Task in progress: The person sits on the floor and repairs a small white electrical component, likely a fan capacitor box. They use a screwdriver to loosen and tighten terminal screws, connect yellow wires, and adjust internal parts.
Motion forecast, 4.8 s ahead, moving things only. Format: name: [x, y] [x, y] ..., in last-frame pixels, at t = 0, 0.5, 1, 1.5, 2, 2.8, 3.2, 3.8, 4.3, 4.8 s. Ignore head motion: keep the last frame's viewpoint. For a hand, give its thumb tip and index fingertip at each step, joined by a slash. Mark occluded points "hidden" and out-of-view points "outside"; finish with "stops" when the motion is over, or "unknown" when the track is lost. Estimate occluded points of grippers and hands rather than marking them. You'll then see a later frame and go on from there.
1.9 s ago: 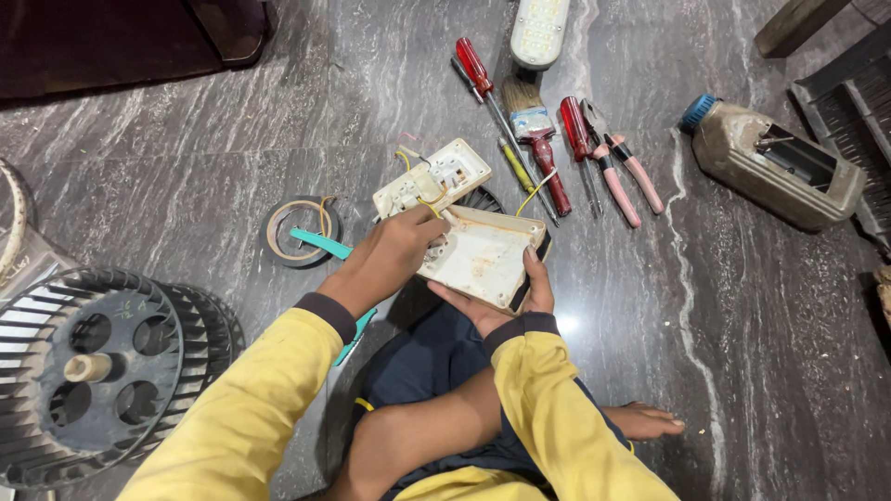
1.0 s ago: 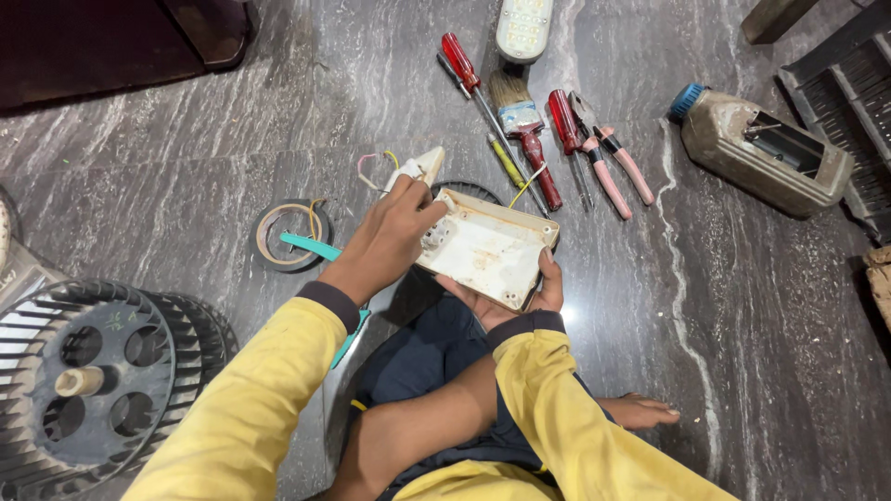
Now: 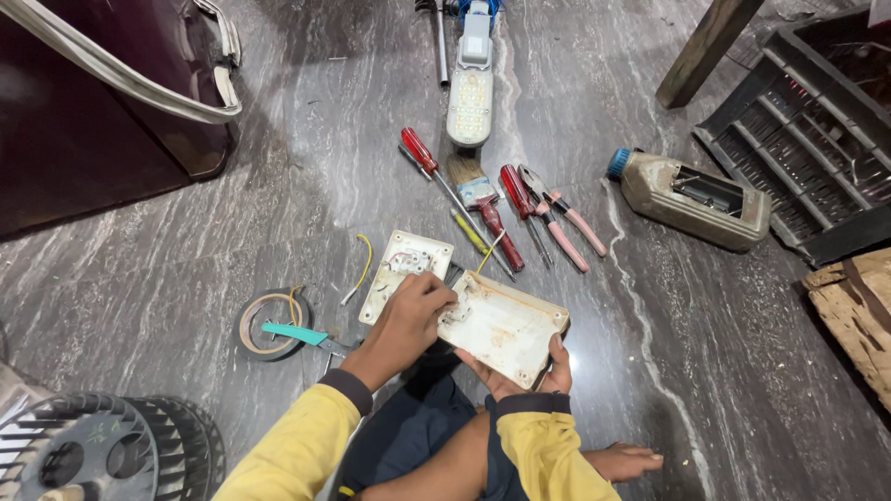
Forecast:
white plastic electrical box: [503, 328] [506, 320] [511, 315] [505, 312] [499, 312] [493, 311] [487, 311] stops
green-handled screwdriver: hidden [319, 394] [319, 394] [319, 394] [319, 394] [318, 396] [329, 342] [467, 318] stops
left hand: [441, 309]/[452, 299] [453, 288]/[459, 281] [459, 287]/[466, 276] [440, 288]/[451, 271] [312, 352]/[301, 332] [321, 424]/[293, 399] [337, 368]/[322, 348] [453, 381]/[463, 327] [460, 388]/[471, 335] [459, 384]/[477, 337]
right hand: [561, 338]/[512, 305] [548, 340]/[531, 301] [542, 335]/[529, 301] [542, 331]/[519, 300] [541, 335]/[518, 303] [532, 334]/[509, 308] [524, 336]/[506, 305] [520, 331]/[508, 303] [518, 334]/[496, 309] [514, 338]/[484, 326]

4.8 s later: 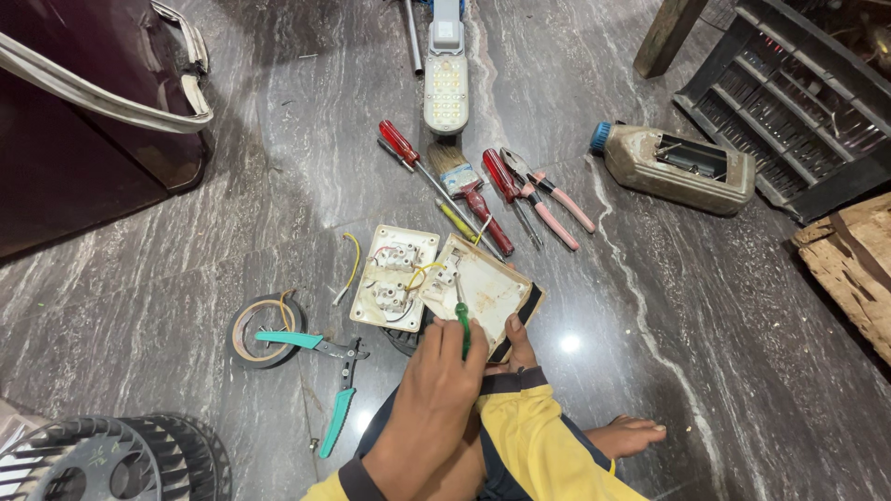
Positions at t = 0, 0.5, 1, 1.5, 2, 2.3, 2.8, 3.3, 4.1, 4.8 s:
left hand: [461, 373]/[474, 325] [483, 364]/[501, 324] [487, 364]/[501, 324] [485, 354]/[498, 330] [483, 354]/[505, 327] [470, 346]/[501, 325] [492, 348]/[501, 342] [489, 364]/[489, 341] [486, 353]/[501, 319] [483, 357]/[495, 330]
right hand: [513, 322]/[483, 314] [516, 319]/[488, 307] [518, 317]/[493, 303] [518, 318]/[495, 305] [519, 318]/[499, 298] [518, 315]/[502, 291] [519, 313]/[497, 303] [519, 312]/[493, 302] [516, 317]/[497, 299] [515, 320]/[492, 293]

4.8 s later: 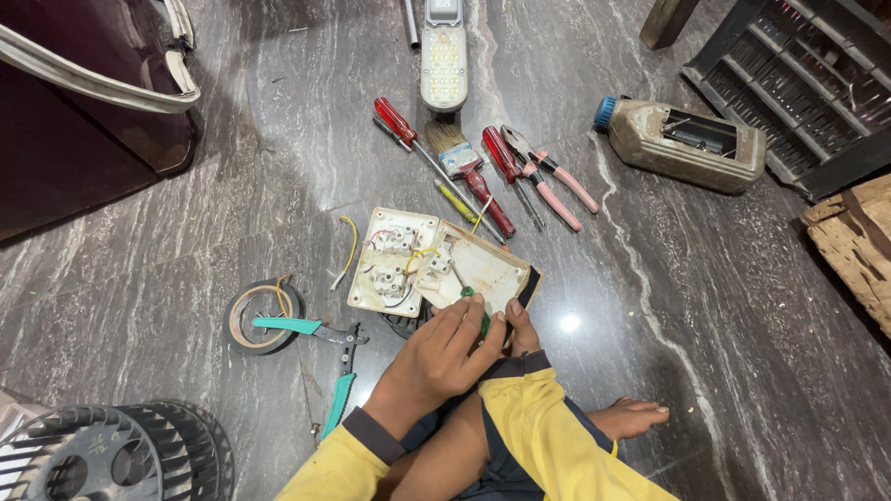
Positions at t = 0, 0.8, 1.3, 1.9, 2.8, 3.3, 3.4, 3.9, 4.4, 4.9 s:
white plastic electrical box: [479, 278] [478, 272] [472, 262] [457, 265] [466, 263] [469, 266] [465, 267] stops
white switch faceplate with wires: [393, 262] [393, 262] [387, 260] [365, 257] [368, 256] [365, 257] stops
green-handled screwdriver: [469, 294] [472, 286] [488, 270] [467, 252] [469, 271] [395, 212] [337, 293] [337, 300] hidden hidden
left hand: [484, 340]/[496, 313] [493, 337]/[505, 301] [498, 297]/[523, 268] [495, 285]/[511, 249] [501, 313]/[514, 285] [409, 242]/[414, 216] [403, 247]/[404, 237] [403, 265]/[413, 251] [397, 272]/[412, 242] [402, 259]/[405, 247]
right hand: [516, 302]/[492, 275] [523, 292]/[498, 274] [541, 261]/[509, 245] [522, 250]/[496, 231] [532, 267]/[501, 258] [523, 265]/[485, 243] [521, 266]/[481, 244] [509, 282]/[474, 249] [500, 284]/[472, 249] [505, 283]/[472, 258]

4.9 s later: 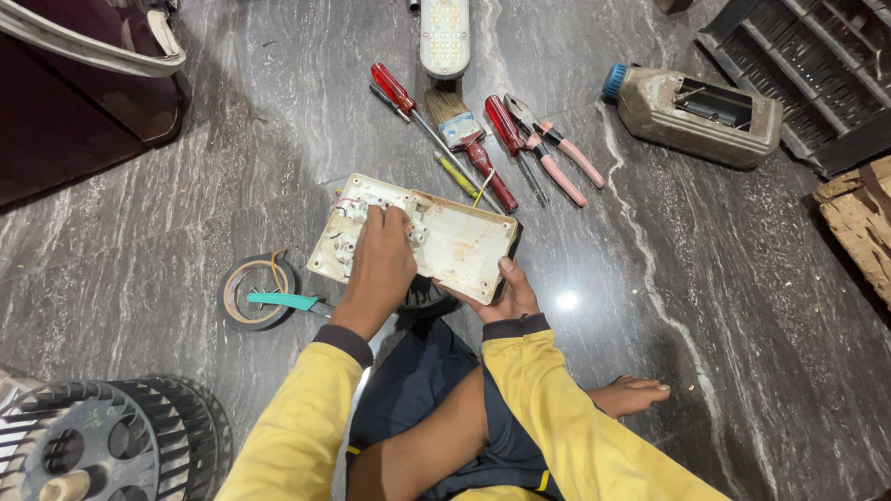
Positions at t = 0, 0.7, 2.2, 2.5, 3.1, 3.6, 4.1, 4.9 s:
right hand: [506, 259]/[472, 234] [484, 272]/[473, 240] [477, 274]/[469, 242] [479, 273]/[468, 239] [480, 270]/[473, 240] [500, 276]/[488, 242] [504, 275]/[492, 240] [506, 277]/[500, 242]

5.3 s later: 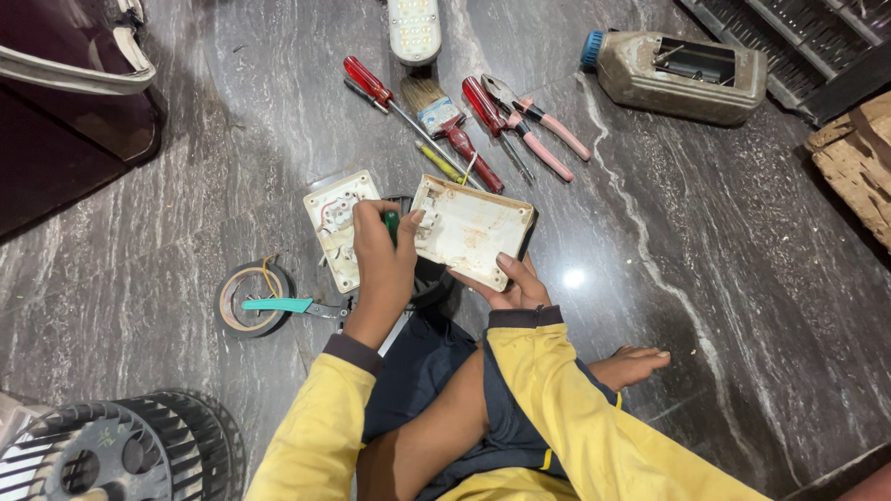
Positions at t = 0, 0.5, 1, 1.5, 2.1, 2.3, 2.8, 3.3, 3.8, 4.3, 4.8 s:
green-handled screwdriver: [391, 224] [464, 214] hidden hidden [465, 221] [468, 222] [485, 219] stops
left hand: [416, 212]/[394, 210] [472, 224]/[477, 189] [460, 217]/[467, 183] [483, 232]/[503, 189] [524, 256]/[536, 234] [528, 261]/[536, 243] [538, 260]/[545, 242] [533, 257]/[550, 224] [535, 260]/[549, 233] [534, 255]/[543, 232] [541, 247]/[545, 228]
right hand: [502, 259]/[493, 228] [502, 260]/[496, 226] [501, 255]/[488, 228] [504, 254]/[494, 224] [517, 250]/[514, 220] [520, 250]/[511, 224] [520, 251]/[515, 220] [525, 247]/[518, 220] [542, 242]/[524, 229] [527, 251]/[514, 233] [529, 246]/[524, 229]

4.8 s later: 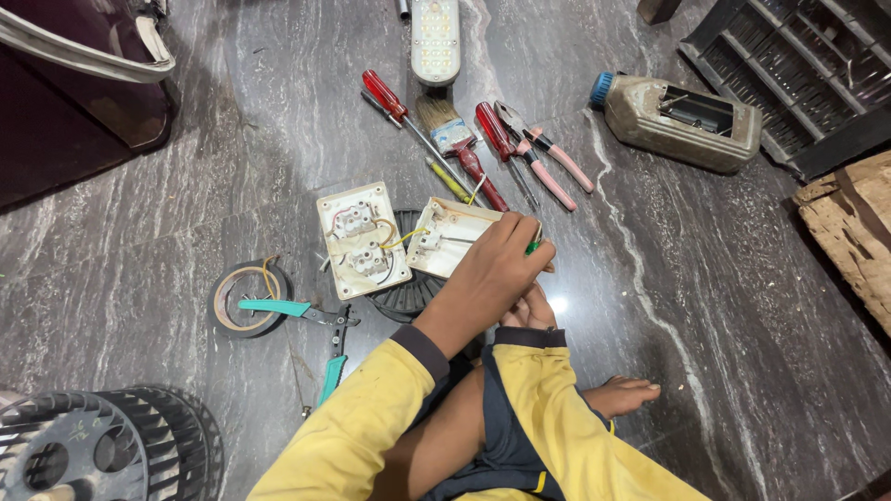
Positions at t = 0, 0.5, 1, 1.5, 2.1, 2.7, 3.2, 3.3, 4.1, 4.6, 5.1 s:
left hand: [537, 273]/[543, 254] [531, 268]/[546, 238] [526, 269]/[544, 245] [523, 277]/[538, 257] [524, 272]/[541, 245] [520, 278]/[537, 251] [519, 283]/[540, 260] [518, 281]/[545, 254] [516, 283]/[534, 259] [518, 285]/[527, 267] [520, 276]/[531, 252]
right hand: [523, 271]/[519, 253] [517, 272]/[523, 240] [512, 274]/[509, 238] [512, 269]/[506, 235] [513, 270]/[508, 233] [513, 268]/[515, 240] [515, 271]/[510, 248] [515, 270]/[508, 248] [510, 271]/[501, 247] [510, 267]/[504, 245] [511, 259]/[519, 243]

